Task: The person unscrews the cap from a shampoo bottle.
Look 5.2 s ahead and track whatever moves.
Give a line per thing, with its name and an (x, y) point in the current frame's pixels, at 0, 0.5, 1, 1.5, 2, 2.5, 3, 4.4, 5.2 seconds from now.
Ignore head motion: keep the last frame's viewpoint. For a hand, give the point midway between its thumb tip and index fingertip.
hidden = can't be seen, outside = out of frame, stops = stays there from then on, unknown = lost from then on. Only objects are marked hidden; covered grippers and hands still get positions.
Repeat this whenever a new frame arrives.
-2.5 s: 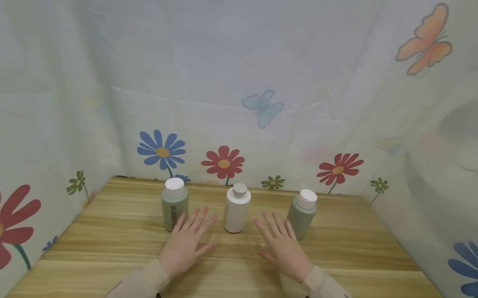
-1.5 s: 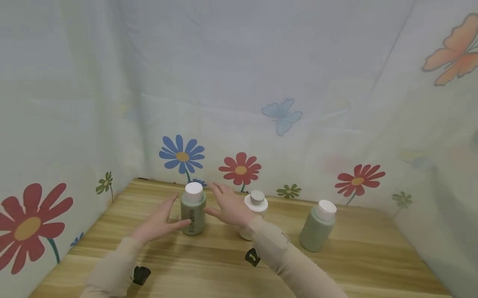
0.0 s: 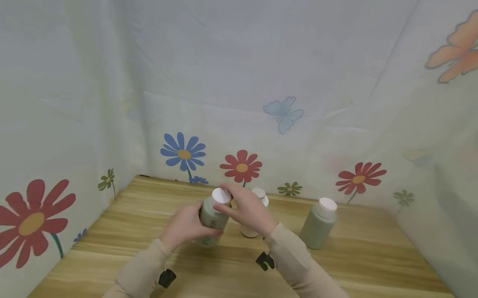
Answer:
green shampoo bottle: (213, 221) (235, 236) (242, 244) (243, 244) (240, 244) (242, 244) stops
white bottle cap: (221, 198) (250, 219) (259, 232) (259, 234) (255, 238) (257, 238) (257, 240) (257, 238) (256, 242)
left hand: (213, 218) (233, 237) (239, 245) (239, 244) (236, 245) (237, 246) stops
right hand: (212, 196) (239, 217) (249, 229) (251, 231) (249, 236) (251, 231) (251, 237) (248, 234) (251, 242)

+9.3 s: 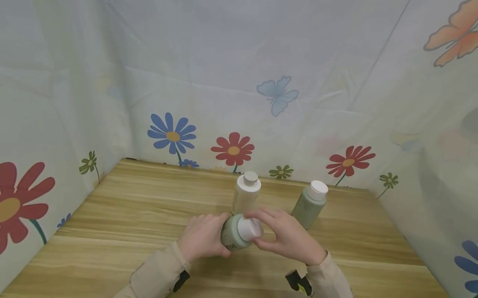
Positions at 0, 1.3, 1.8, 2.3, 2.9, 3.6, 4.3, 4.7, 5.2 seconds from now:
green shampoo bottle: (233, 233) (233, 234) (233, 234) (218, 215) (166, 189) (147, 190) (150, 194) stops
white bottle cap: (251, 228) (253, 230) (255, 229) (253, 219) (214, 207) (188, 205) (182, 208) stops
left hand: (227, 236) (228, 236) (228, 237) (216, 217) (169, 185) (153, 184) (153, 187) (151, 188) (140, 167)
right hand: (244, 226) (247, 229) (253, 227) (246, 217) (210, 204) (182, 204) (177, 208) (177, 208) (208, 185)

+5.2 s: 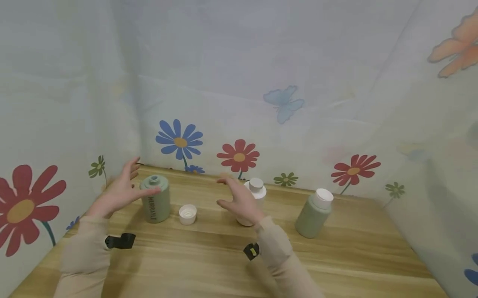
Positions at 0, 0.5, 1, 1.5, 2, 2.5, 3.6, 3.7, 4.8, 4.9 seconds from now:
white shampoo bottle: (252, 203) (252, 203) (251, 206) (250, 207) (247, 221) (244, 230) stops
small gray bottle cap: (256, 185) (256, 185) (255, 185) (256, 187) (261, 202) (263, 216) stops
left hand: (148, 171) (209, 177) (245, 197) (251, 199) (249, 218) (243, 231) (239, 230) stops
right hand: (214, 190) (252, 181) (247, 183) (247, 184) (251, 198) (253, 214) stops

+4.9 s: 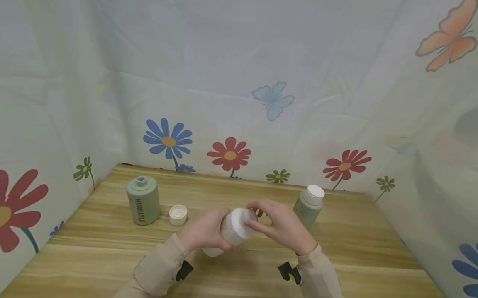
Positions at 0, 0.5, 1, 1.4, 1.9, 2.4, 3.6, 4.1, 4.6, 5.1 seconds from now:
right hand: (241, 214) (242, 221) (240, 217) (241, 222) (238, 216) (240, 220) (241, 224) (238, 219) (243, 224) (247, 223)

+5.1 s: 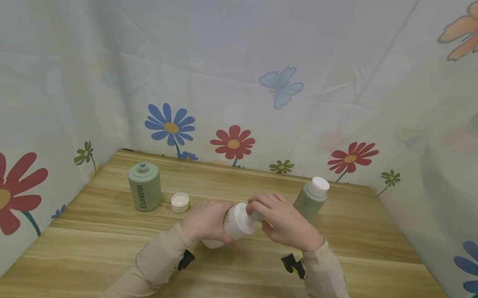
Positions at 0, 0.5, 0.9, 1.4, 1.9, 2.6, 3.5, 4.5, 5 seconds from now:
white shampoo bottle: (233, 223) (234, 215) (233, 204) (229, 200) (230, 204) (227, 204) (232, 201) stops
small gray bottle cap: (255, 214) (269, 197) (272, 194) (259, 208) (253, 219) stops
left hand: (231, 227) (233, 215) (232, 202) (229, 196) (230, 199) (227, 198) (253, 191) (300, 199) (301, 205)
right hand: (251, 215) (263, 197) (265, 192) (253, 202) (246, 213) (246, 215) (276, 199) (309, 180) (307, 181)

